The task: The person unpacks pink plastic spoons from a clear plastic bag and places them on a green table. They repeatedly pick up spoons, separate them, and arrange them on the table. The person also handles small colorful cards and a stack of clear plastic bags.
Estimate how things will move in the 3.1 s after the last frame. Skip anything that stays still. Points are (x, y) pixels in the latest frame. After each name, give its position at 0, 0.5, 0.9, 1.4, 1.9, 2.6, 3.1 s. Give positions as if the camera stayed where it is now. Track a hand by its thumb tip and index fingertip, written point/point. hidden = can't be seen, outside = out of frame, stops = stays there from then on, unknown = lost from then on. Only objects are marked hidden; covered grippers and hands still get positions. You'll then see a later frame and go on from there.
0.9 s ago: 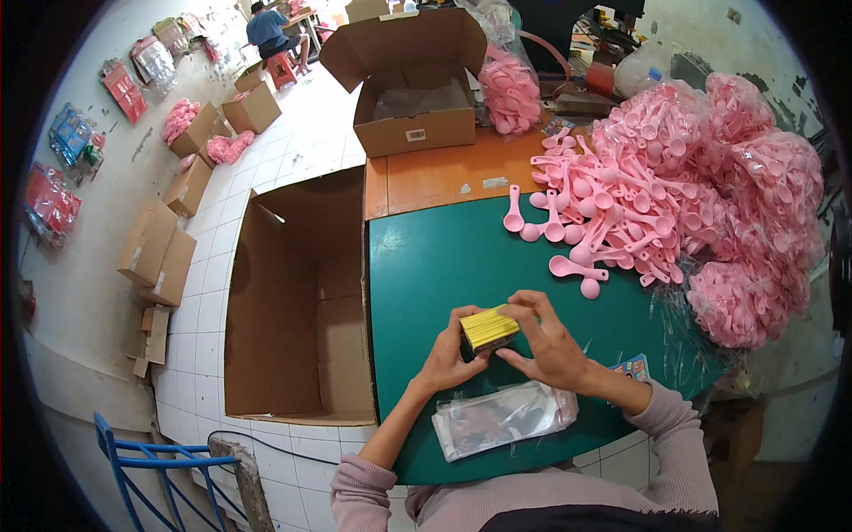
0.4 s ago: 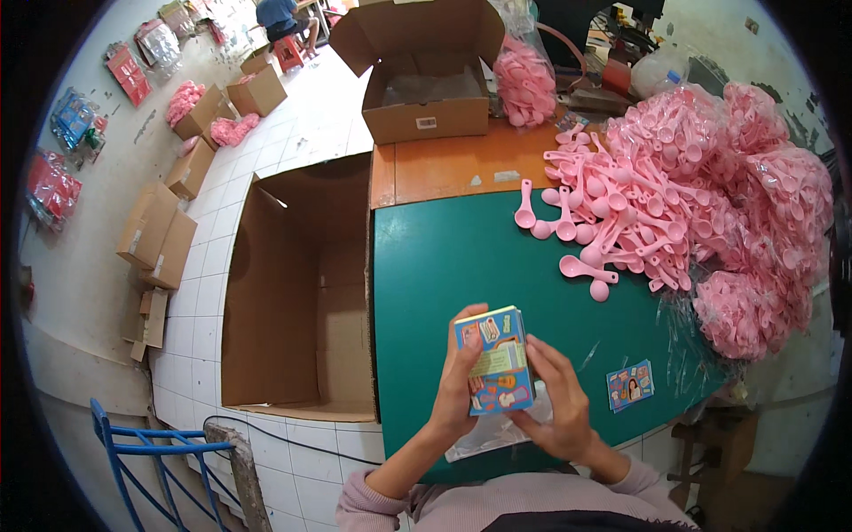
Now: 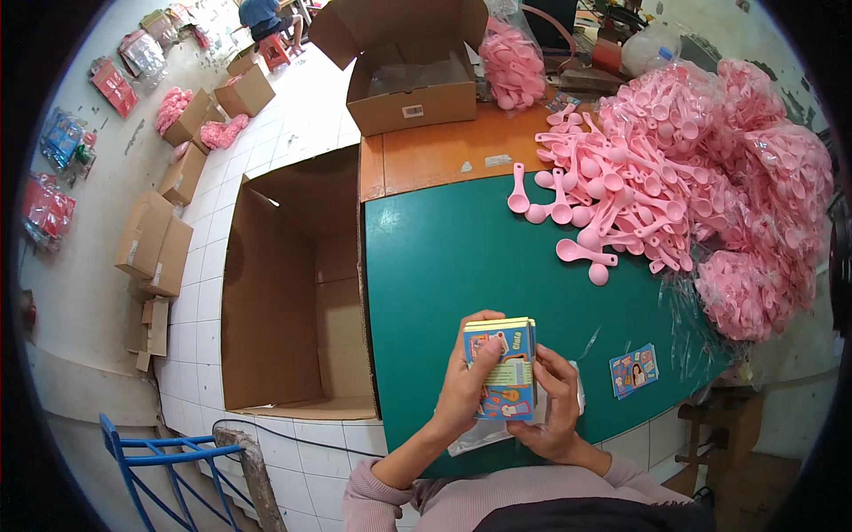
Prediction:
stack of colorful cards with yellow edges: (499, 372) (515, 374) (517, 377) (495, 359) (507, 348) (501, 136) (502, 133)
stack of colorful cards with pale green edges: (503, 363) (513, 345) (538, 375) (578, 335) (618, 312) (602, 308) (607, 308)
left hand: (492, 338)/(497, 315) (529, 376)/(495, 315) (528, 395)/(528, 348) (506, 374)/(499, 335) (505, 358)/(494, 332) (499, 145)/(490, 127) (505, 128)/(505, 108)
right hand: (495, 416)/(533, 366) (535, 402)/(543, 358) (549, 382)/(543, 358) (605, 340)/(608, 322) (647, 316)/(642, 304) (628, 317)/(627, 313) (632, 313)/(626, 309)

